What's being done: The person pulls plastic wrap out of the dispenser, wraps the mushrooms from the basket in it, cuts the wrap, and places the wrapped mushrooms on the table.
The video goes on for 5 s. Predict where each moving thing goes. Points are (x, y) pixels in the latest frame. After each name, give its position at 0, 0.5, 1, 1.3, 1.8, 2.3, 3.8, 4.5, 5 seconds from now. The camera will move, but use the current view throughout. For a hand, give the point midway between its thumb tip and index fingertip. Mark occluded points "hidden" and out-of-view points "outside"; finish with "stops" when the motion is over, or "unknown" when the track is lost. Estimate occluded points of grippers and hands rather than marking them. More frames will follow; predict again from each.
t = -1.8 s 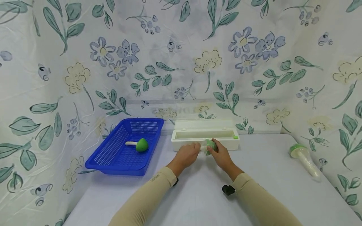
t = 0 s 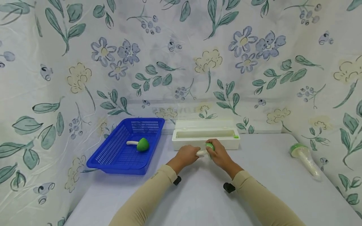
green-capped mushroom: (205, 151) (205, 151) (206, 151) (207, 151) (207, 151) (206, 151) (211, 141) (212, 141) (221, 141)
left hand: (189, 155) (187, 150) (186, 150) (189, 151) (189, 150) (190, 153) (188, 150) (195, 156) (179, 151)
right hand: (197, 144) (200, 142) (200, 145) (200, 144) (200, 143) (200, 143) (205, 144) (204, 142) (213, 143)

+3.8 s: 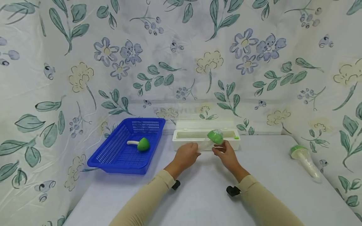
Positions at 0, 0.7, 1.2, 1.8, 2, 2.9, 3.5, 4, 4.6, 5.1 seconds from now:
green-capped mushroom: (212, 141) (213, 141) (222, 141) (237, 146) (245, 147) (277, 155) (281, 160) (282, 157) stops
left hand: (189, 151) (195, 157) (180, 151) (170, 150) (167, 150) (162, 154) (165, 149) (168, 136) (170, 131) (174, 133)
right hand: (205, 144) (204, 142) (213, 144) (232, 146) (240, 146) (271, 152) (279, 156) (265, 143) (239, 136) (217, 134)

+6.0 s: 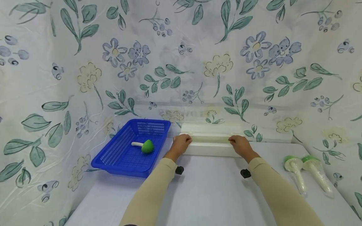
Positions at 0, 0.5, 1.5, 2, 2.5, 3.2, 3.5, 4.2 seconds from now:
sheet of clear plastic wrap: (210, 141) (211, 139) (210, 133) (211, 127) (211, 122) (211, 115) stops
left hand: (183, 140) (184, 138) (180, 126) (178, 119) (177, 110) (174, 98) (173, 94) (170, 94)
right hand: (220, 141) (221, 139) (222, 130) (223, 120) (226, 111) (228, 98) (230, 94) (236, 95)

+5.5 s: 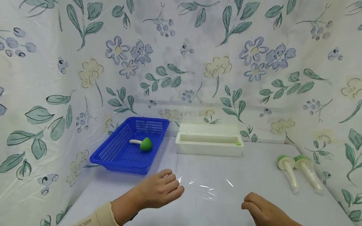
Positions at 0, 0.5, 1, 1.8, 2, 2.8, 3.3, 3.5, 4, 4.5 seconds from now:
sheet of clear plastic wrap: (210, 178) (210, 183) (210, 186) stops
left hand: (170, 187) (177, 217) (174, 225) (173, 210) (168, 188) (153, 142) (138, 134) (136, 137) (134, 141) (133, 145)
right hand: (234, 207) (228, 224) outside (230, 209) (230, 189) (230, 149) (229, 141) stops

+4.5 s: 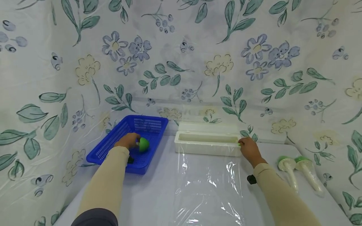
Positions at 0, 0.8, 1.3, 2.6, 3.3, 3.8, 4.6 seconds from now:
green-capped mushroom: (141, 144) (145, 133) (153, 126) (189, 150) (206, 174) (215, 190) (218, 197)
left hand: (131, 144) (136, 134) (143, 127) (176, 148) (193, 170) (202, 188) (204, 196)

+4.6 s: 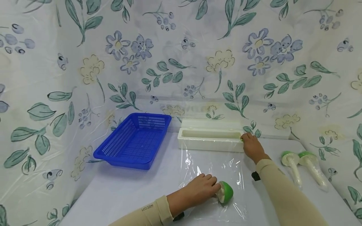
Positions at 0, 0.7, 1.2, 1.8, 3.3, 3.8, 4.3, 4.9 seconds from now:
green-capped mushroom: (220, 191) (216, 183) (215, 185) (213, 183) (213, 183) (213, 175) (212, 176) (211, 172)
sheet of clear plastic wrap: (213, 180) (213, 180) (213, 180) (213, 180) (211, 166) (211, 161) stops
left hand: (207, 190) (202, 187) (191, 200) (182, 210) (182, 168) (187, 173) (185, 176) (186, 171)
right hand: (233, 138) (230, 149) (227, 185) (224, 215) (222, 172) (219, 173) (216, 176) (215, 176)

